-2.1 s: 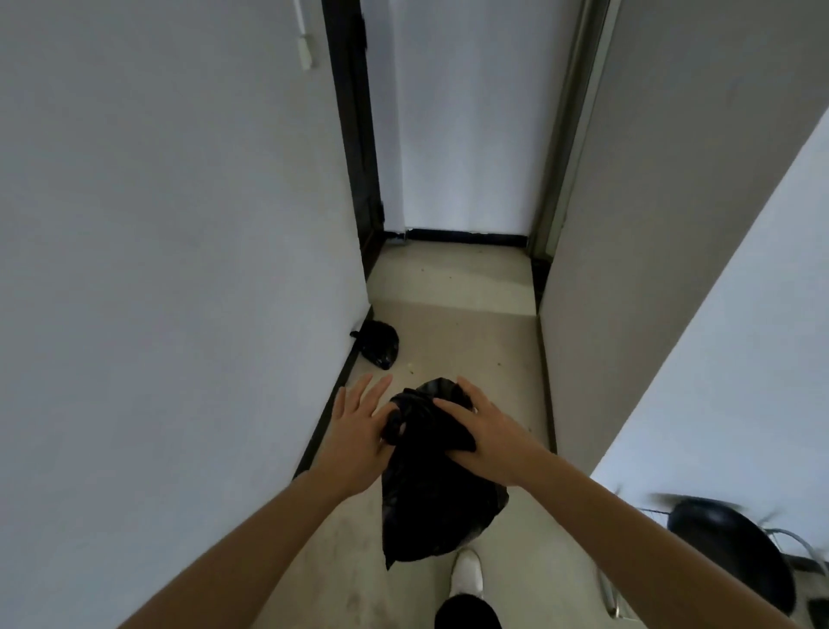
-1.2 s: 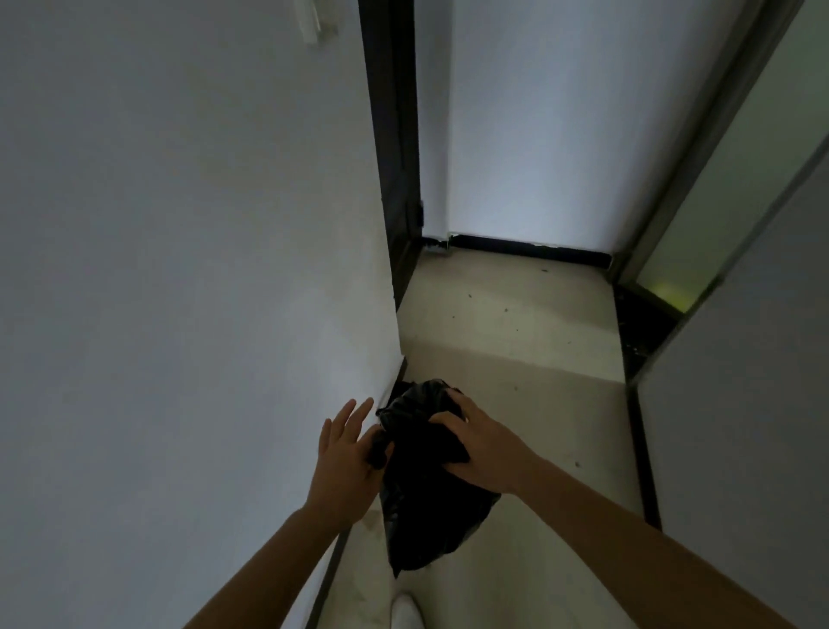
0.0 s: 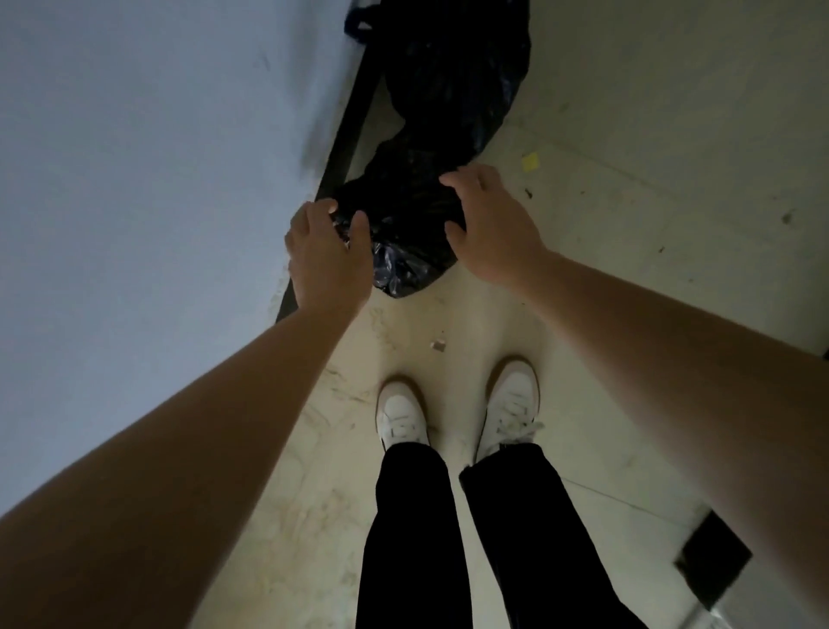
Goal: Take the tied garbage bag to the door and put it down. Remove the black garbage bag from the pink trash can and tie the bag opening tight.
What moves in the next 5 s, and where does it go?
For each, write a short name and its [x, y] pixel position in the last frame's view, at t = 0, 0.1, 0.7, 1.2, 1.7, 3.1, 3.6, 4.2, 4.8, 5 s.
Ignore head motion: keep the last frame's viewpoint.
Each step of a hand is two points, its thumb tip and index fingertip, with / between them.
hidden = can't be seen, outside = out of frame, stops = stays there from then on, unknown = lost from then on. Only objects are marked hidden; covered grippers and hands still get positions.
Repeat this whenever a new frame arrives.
small black garbage bag: [402, 220] [424, 217] [424, 217] hidden hidden hidden hidden hidden hidden hidden
left hand: [358, 213]/[336, 206] [354, 197]/[331, 182] unknown
right hand: [448, 220]/[444, 173] [461, 199]/[462, 150] unknown

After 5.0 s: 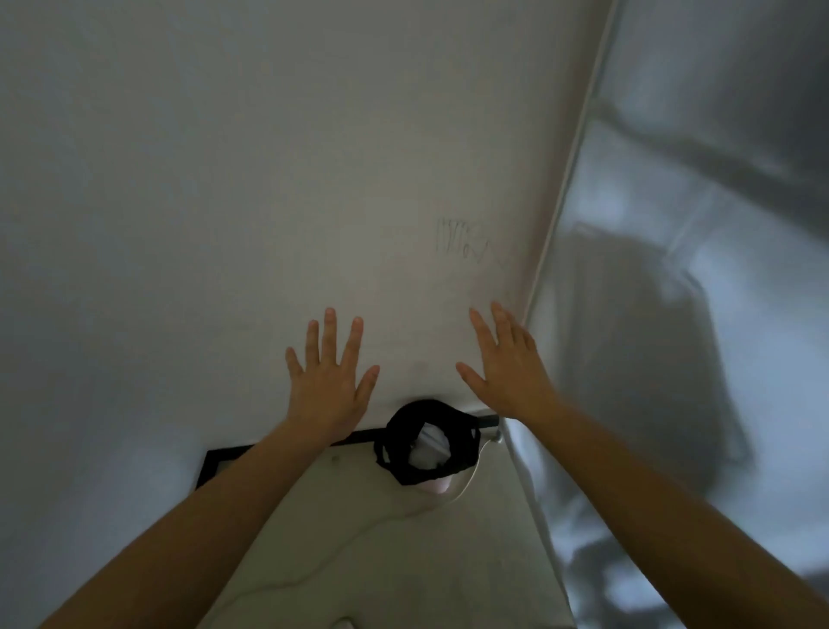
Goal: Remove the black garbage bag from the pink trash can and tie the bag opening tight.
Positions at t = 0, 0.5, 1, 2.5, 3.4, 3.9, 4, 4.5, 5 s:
black garbage bag with loop handles: [429, 442] [429, 442] [429, 442] [424, 446] [327, 432] [324, 481] [320, 484] [331, 502] [334, 502]
left hand: [375, 366]/[352, 323] [372, 370]/[358, 341] [396, 411]/[382, 392] [403, 409]/[401, 422] [291, 393]/[293, 402] [276, 458]/[276, 470] [269, 455]/[271, 466] [306, 502]/[274, 482] [331, 494]/[324, 475]
right hand: [458, 364]/[478, 311] [450, 385]/[469, 352] [459, 415]/[477, 391] [460, 426]/[460, 416] [360, 377]/[358, 366] [342, 440]/[341, 451] [338, 434]/[337, 447] [345, 491]/[366, 457] [339, 477]/[356, 448]

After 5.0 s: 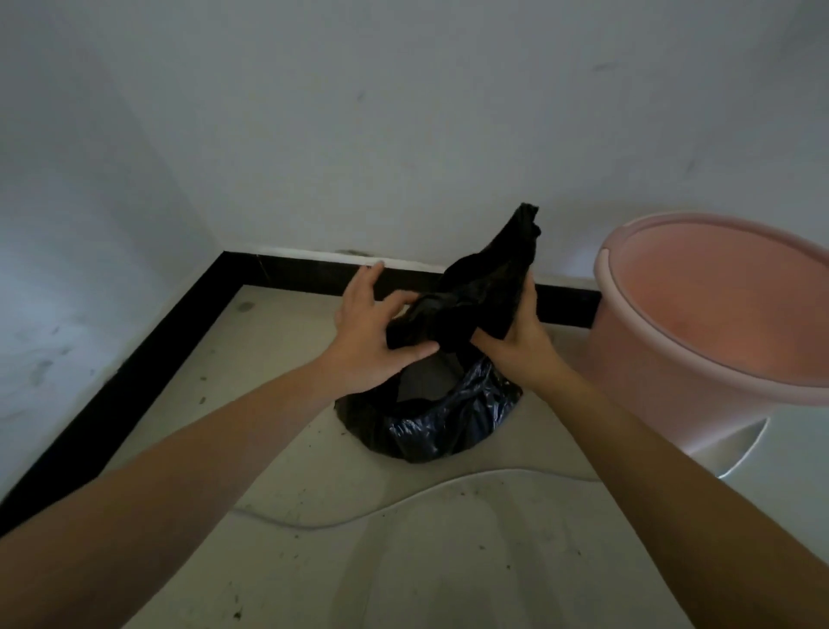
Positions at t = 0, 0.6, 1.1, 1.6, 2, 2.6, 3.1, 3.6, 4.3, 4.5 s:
black garbage bag with loop handles: [434, 376] [458, 352] [490, 394] [486, 400] [494, 420] [484, 432] [495, 434] [485, 437] [466, 410] [494, 416]
left hand: [432, 348]/[421, 301] [367, 208]/[382, 238] [477, 243]/[464, 272] [427, 259]/[431, 306] [423, 265]/[423, 283] [485, 289]/[469, 317] [478, 278]/[503, 318] [466, 266]/[475, 302] [478, 325]/[461, 311] [467, 314]/[451, 304]
right hand: [461, 319]/[512, 273] [524, 257]/[514, 256] [497, 292]/[496, 286] [525, 312]/[508, 302] [529, 317]/[521, 351] [501, 364]/[517, 369] [521, 315]/[521, 280] [555, 301]/[536, 301] [522, 344]/[513, 340] [529, 346]/[519, 352]

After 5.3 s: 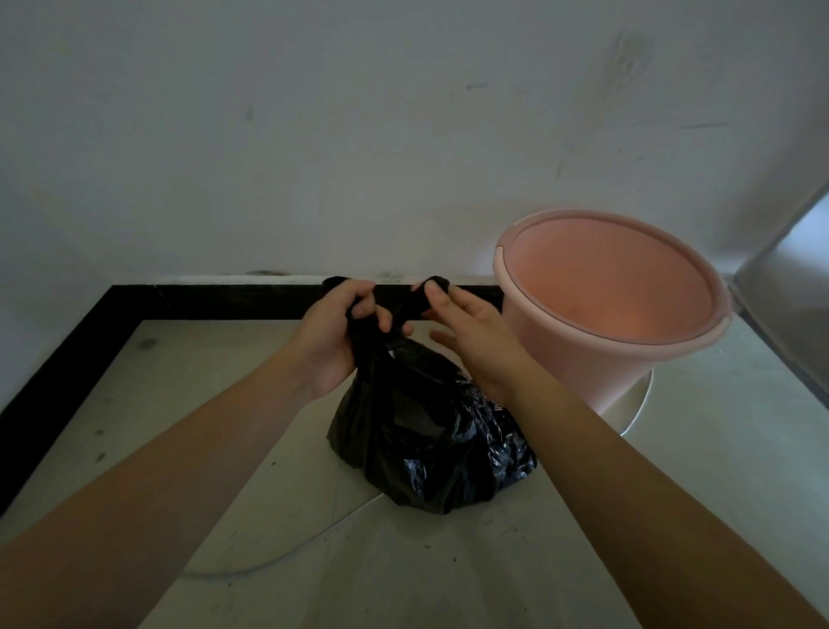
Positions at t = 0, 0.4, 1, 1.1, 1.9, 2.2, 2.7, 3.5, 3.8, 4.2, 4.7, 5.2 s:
black garbage bag with loop handles: [425, 428] [429, 421] [429, 435] [427, 432] [364, 431] [371, 428] [403, 404] [420, 474] [413, 467] [431, 471] [429, 457] [428, 455]
left hand: [371, 282]/[356, 316] [292, 339]/[314, 357] [378, 378]/[377, 393] [380, 365]/[380, 367] [289, 386]/[292, 388] [291, 384]/[290, 386] [362, 341]/[344, 336] [384, 371]/[399, 384] [368, 340]/[381, 350] [402, 349]/[411, 363] [410, 381]/[415, 372] [400, 356]/[416, 371]
right hand: [429, 283]/[414, 288] [549, 350]/[529, 362] [473, 390]/[487, 409] [465, 387]/[472, 398] [401, 381]/[394, 381] [432, 375]/[427, 378] [440, 327]/[430, 330] [447, 387]/[451, 403] [430, 367]/[429, 379] [411, 389]/[427, 393] [423, 388]/[418, 390] [419, 347]/[421, 319]

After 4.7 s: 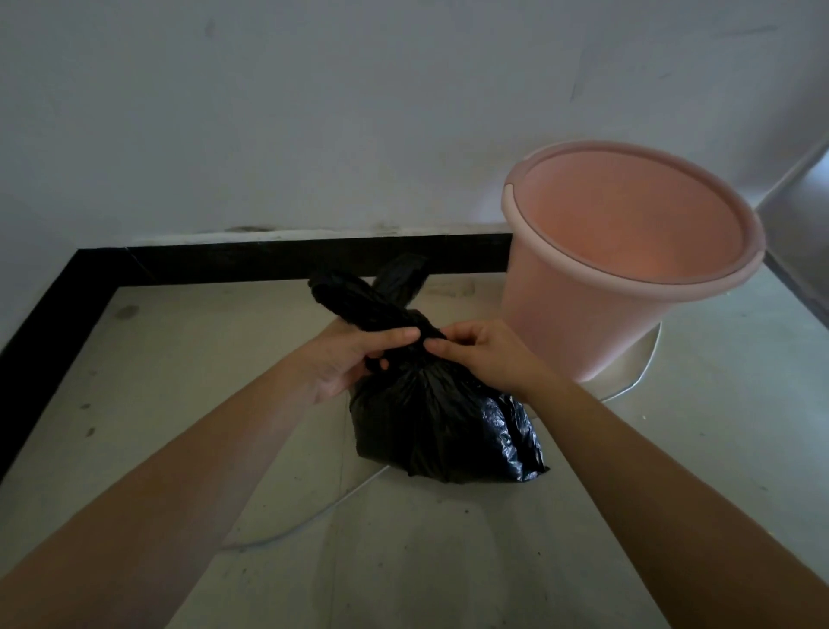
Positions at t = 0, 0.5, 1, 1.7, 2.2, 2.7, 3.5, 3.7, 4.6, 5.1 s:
black garbage bag with loop handles: [440, 415] [440, 413] [428, 392] [397, 387] [411, 368] [424, 404] [417, 397] [392, 402] [408, 404] [419, 403]
left hand: [417, 337]/[421, 327] [405, 310]/[421, 326] [358, 271]/[396, 298] [373, 318]/[351, 319] [380, 332]/[346, 305] [388, 336]/[383, 330] [382, 301]/[391, 293] [381, 317]/[381, 301] [379, 340]/[364, 329] [400, 361]/[330, 363]
right hand: [430, 344]/[425, 347] [426, 299]/[425, 269] [485, 249]/[463, 260] [467, 257]/[449, 288] [448, 304]/[444, 301] [427, 358]/[413, 330] [415, 353]/[409, 317] [402, 372]/[394, 335] [456, 346]/[459, 330] [461, 367]/[510, 349]

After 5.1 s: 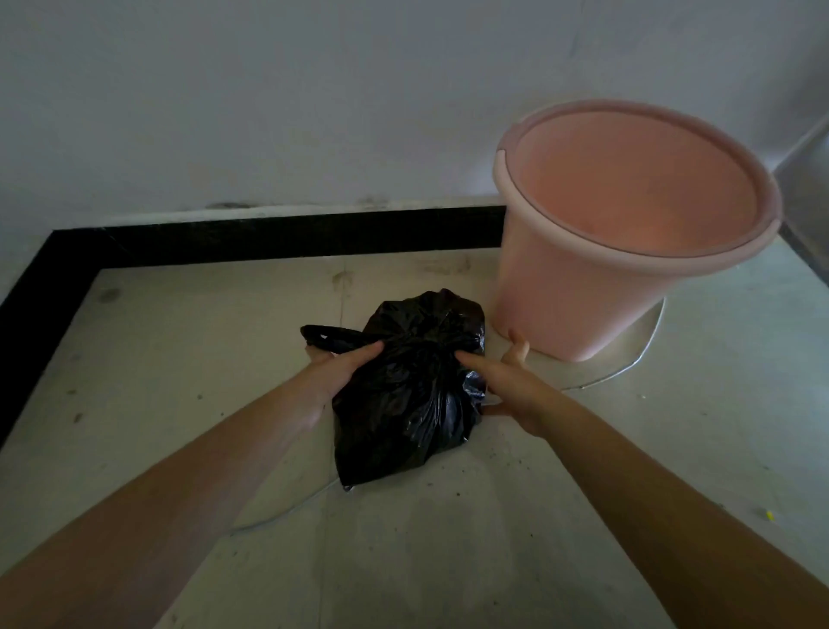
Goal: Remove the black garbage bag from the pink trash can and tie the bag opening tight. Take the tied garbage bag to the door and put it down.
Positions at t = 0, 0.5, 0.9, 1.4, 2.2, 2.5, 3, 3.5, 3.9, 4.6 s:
black garbage bag with loop handles: [408, 386] [393, 322] hidden hidden hidden hidden hidden hidden hidden hidden
left hand: [387, 344]/[317, 346] [358, 276]/[352, 273] unknown
right hand: [450, 349]/[504, 329] [434, 307]/[465, 266] unknown

